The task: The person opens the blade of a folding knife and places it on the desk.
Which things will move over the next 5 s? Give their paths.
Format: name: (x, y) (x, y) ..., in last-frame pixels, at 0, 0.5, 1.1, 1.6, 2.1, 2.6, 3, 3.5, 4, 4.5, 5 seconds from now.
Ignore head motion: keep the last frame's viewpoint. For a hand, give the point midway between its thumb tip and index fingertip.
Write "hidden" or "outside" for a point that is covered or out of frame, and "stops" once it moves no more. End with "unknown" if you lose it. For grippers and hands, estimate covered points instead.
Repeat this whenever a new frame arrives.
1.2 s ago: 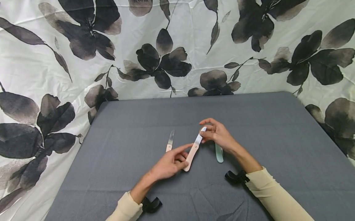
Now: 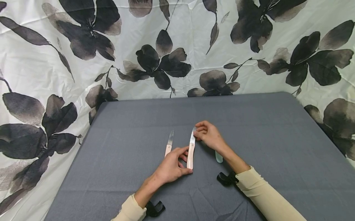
pink folding knife: (191, 149) (188, 146) (194, 154) (192, 160) (200, 146) stops
light blue folding knife: (219, 157) (219, 157) (219, 157) (219, 157) (219, 157) (219, 157) (219, 157) (221, 150) (221, 149) (221, 142) (219, 139)
left hand: (195, 159) (193, 160) (194, 162) (198, 154) (207, 154) (215, 153) (217, 153) (220, 155) (220, 152) (219, 146) (218, 144)
right hand: (199, 130) (196, 131) (197, 134) (208, 129) (220, 129) (221, 133) (222, 136) (223, 139) (222, 137) (222, 132) (220, 132)

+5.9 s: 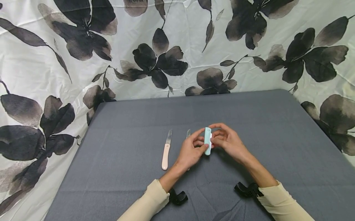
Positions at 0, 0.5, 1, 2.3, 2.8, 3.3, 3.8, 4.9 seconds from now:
left hand: (212, 137) (211, 138) (210, 140) (208, 137) (208, 138) (208, 138) (207, 139) (206, 142)

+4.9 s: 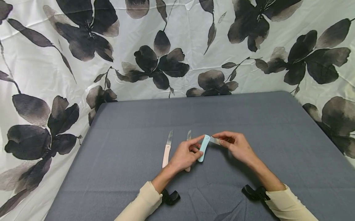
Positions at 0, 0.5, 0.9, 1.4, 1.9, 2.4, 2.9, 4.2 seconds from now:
light blue folding knife: (204, 148) (203, 151) (204, 151) (205, 152) (204, 153) (205, 154) (206, 156) (213, 156)
left hand: (208, 144) (209, 147) (210, 148) (211, 149) (211, 151) (211, 153) (211, 154) (218, 157)
right hand: (220, 139) (221, 140) (222, 140) (223, 140) (223, 140) (223, 142) (224, 143) (225, 129)

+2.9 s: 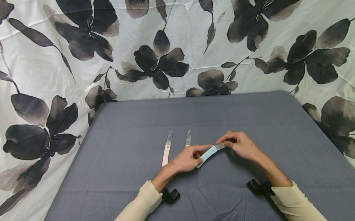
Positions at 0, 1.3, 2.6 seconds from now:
light blue folding knife: (206, 155) (213, 156) (211, 152)
left hand: (212, 154) (219, 157) (216, 155)
right hand: (224, 143) (226, 129) (218, 129)

